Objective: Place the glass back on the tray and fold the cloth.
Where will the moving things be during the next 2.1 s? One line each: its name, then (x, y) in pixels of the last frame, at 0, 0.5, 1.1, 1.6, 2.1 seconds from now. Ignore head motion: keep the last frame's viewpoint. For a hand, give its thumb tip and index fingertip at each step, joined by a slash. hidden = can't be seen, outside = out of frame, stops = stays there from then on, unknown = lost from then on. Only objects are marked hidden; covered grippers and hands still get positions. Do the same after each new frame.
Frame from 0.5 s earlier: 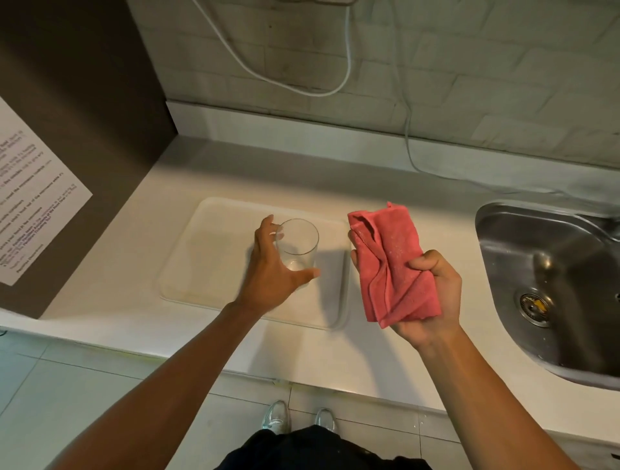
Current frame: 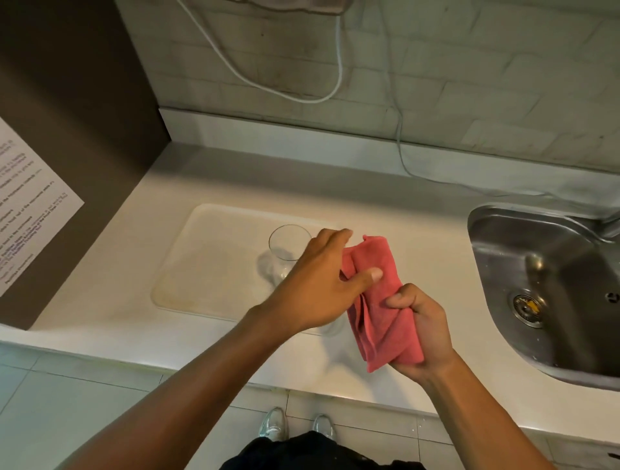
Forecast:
pink cloth: (382, 302) (385, 270) (376, 368) (362, 319) (365, 290)
left hand: (375, 271)/(352, 233) (379, 265)/(373, 249) (366, 337)/(370, 328) (350, 277)/(356, 280) (355, 254)/(355, 254)
right hand: (391, 306)/(354, 286) (396, 279)/(383, 264) (393, 334)/(386, 323) (383, 283)/(382, 286) (386, 260)/(392, 253)

